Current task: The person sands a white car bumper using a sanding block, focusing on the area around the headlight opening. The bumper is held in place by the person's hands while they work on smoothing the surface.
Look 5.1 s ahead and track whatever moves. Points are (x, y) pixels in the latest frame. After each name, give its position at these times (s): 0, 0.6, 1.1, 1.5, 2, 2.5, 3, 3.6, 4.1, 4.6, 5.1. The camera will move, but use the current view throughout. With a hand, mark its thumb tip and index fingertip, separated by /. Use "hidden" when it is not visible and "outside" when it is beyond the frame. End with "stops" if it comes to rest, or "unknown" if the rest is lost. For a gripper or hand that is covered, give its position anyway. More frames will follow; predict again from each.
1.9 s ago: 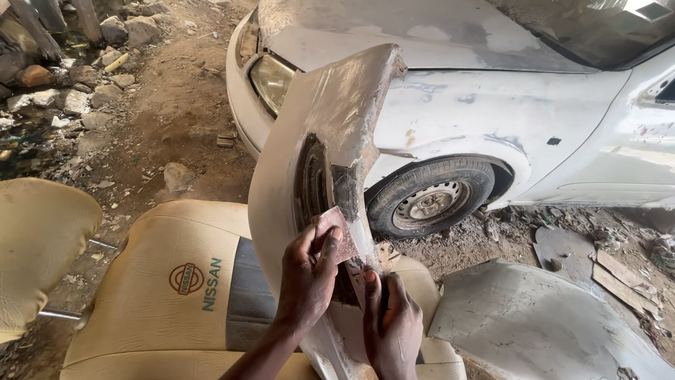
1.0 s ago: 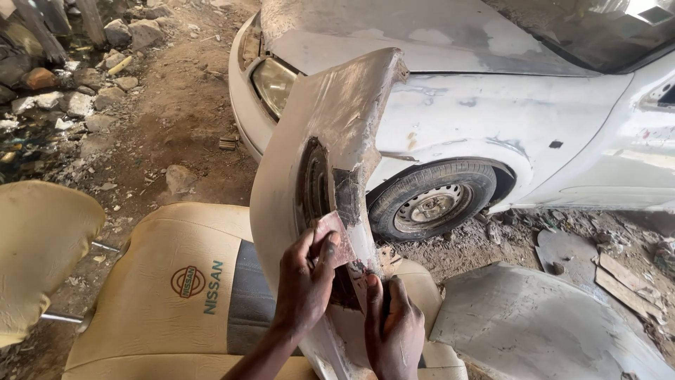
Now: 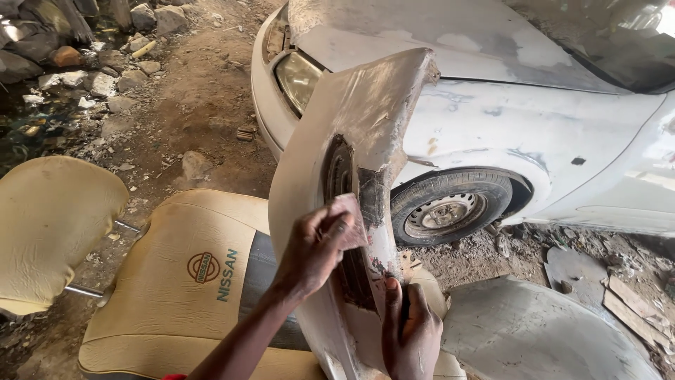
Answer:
left hand: (348, 218)/(354, 217) (354, 208)/(357, 202) (360, 219)/(362, 221) (361, 219)/(361, 225) (356, 215)/(360, 215) (355, 214)/(359, 217) (355, 227)/(357, 220) (357, 224)/(362, 224) (353, 214)/(359, 211) (349, 213)/(354, 212) (351, 212)/(354, 207)

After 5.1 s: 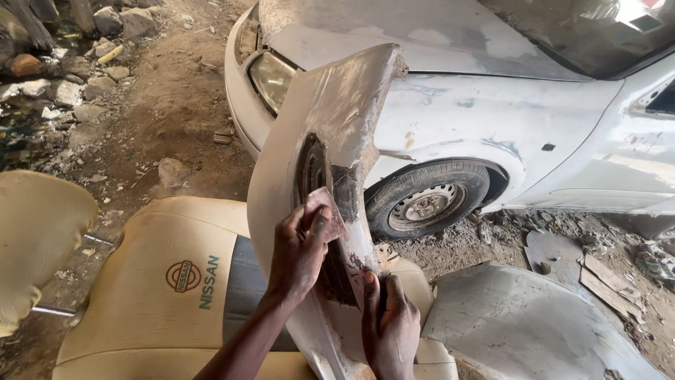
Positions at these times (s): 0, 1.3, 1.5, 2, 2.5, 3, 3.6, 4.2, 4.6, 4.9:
reddish sandpaper piece: (325, 214) (319, 195) (329, 218) (334, 230) (328, 279) (333, 293) (351, 287) (355, 292) (359, 292) (354, 297)
left hand: (327, 210)/(331, 204) (324, 190)/(320, 205) (333, 212)/(334, 219) (336, 223)/(336, 214) (330, 281)/(334, 277) (336, 291)/(337, 306) (354, 287)/(358, 279) (354, 289)/(356, 273) (359, 289)/(367, 274) (355, 291)/(358, 274)
right hand: (372, 276)/(377, 299) (369, 277)/(375, 300) (372, 277)/(379, 301) (371, 275)/(377, 297) (389, 289)/(380, 318) (388, 331)/(384, 343) (390, 329)/(387, 335) (392, 328)/(389, 336) (392, 330)/(388, 337) (391, 331)/(387, 330)

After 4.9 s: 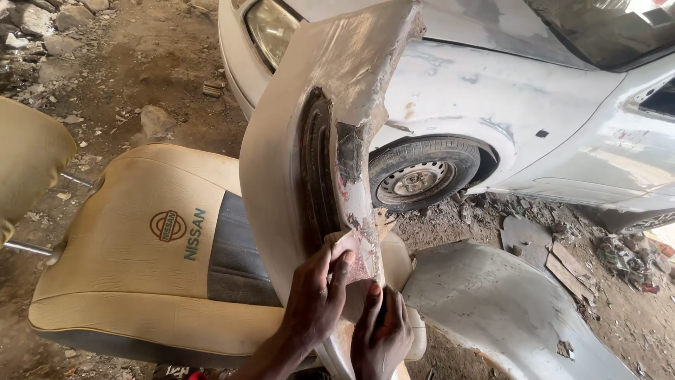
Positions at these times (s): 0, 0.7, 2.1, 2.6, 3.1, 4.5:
reddish sandpaper piece: (347, 254) (345, 244) (343, 231) (343, 238) (344, 251) (341, 229)
left hand: (349, 248)/(353, 233) (346, 241)/(353, 228) (347, 230)/(352, 223) (343, 238)/(347, 215) (342, 247)/(348, 231) (340, 228)/(341, 214)

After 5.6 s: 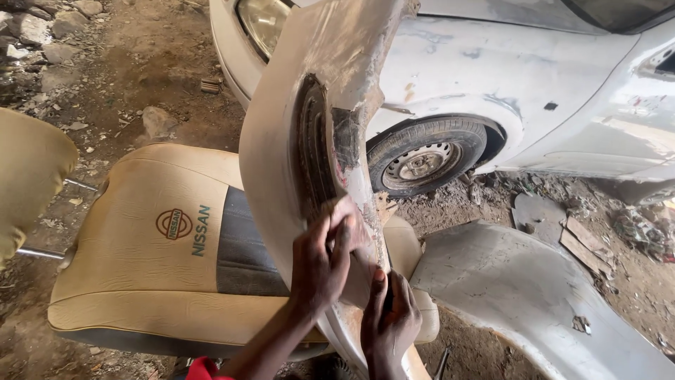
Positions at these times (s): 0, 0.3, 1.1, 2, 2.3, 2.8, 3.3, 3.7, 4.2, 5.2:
reddish sandpaper piece: (347, 223) (348, 240) (350, 240) (349, 226) (347, 226) (346, 228) (346, 229) (348, 230) (352, 231) (356, 238)
left hand: (345, 222)/(348, 202) (349, 234)/(350, 230) (354, 236)/(353, 232) (347, 227)/(345, 227) (351, 229)/(343, 231) (352, 230)/(339, 233) (353, 231)/(349, 215) (350, 227)/(345, 230) (352, 227)/(346, 239) (354, 230)/(341, 246)
right hand: (383, 275)/(378, 278) (383, 276)/(375, 280) (382, 276)/(376, 282) (383, 276)/(377, 288) stops

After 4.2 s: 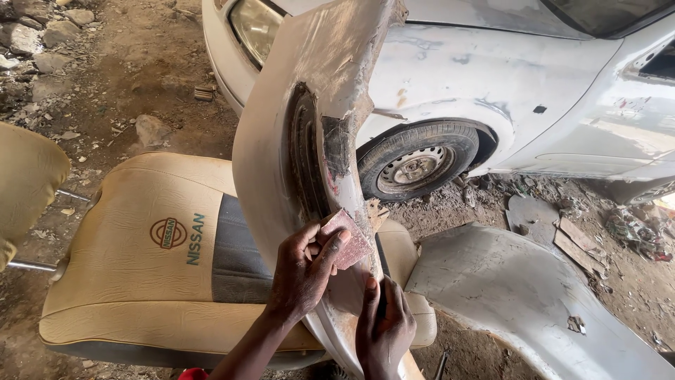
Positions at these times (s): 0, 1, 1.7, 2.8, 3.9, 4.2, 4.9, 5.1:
reddish sandpaper piece: (345, 239) (349, 246) (345, 234) (342, 220) (340, 231) (346, 244) (337, 218) (341, 238)
left hand: (345, 234)/(340, 246) (347, 237)/(334, 254) (343, 232)/(333, 248) (340, 217)/(332, 230) (340, 226)/(334, 240) (345, 238)/(331, 255) (336, 216)/(332, 229) (339, 232)/(336, 238)

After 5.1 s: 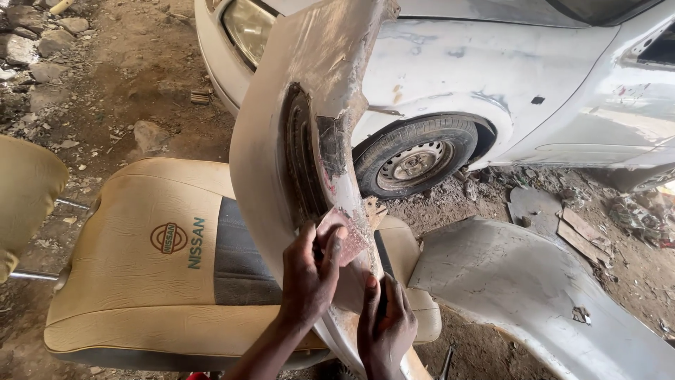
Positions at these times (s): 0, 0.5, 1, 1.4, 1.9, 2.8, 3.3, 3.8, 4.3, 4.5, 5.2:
reddish sandpaper piece: (341, 236) (337, 229) (335, 217) (339, 215) (340, 222) (339, 218) (341, 234) (341, 239) (341, 224) stops
left hand: (338, 231)/(335, 237) (334, 225)/(333, 233) (335, 215)/(329, 231) (337, 214)/(329, 232) (337, 219)/(331, 234) (339, 217)/(332, 233) (339, 227)/(334, 241) (338, 232)/(335, 238) (337, 219)/(333, 222) (340, 221)/(331, 235) (339, 224)/(329, 242)

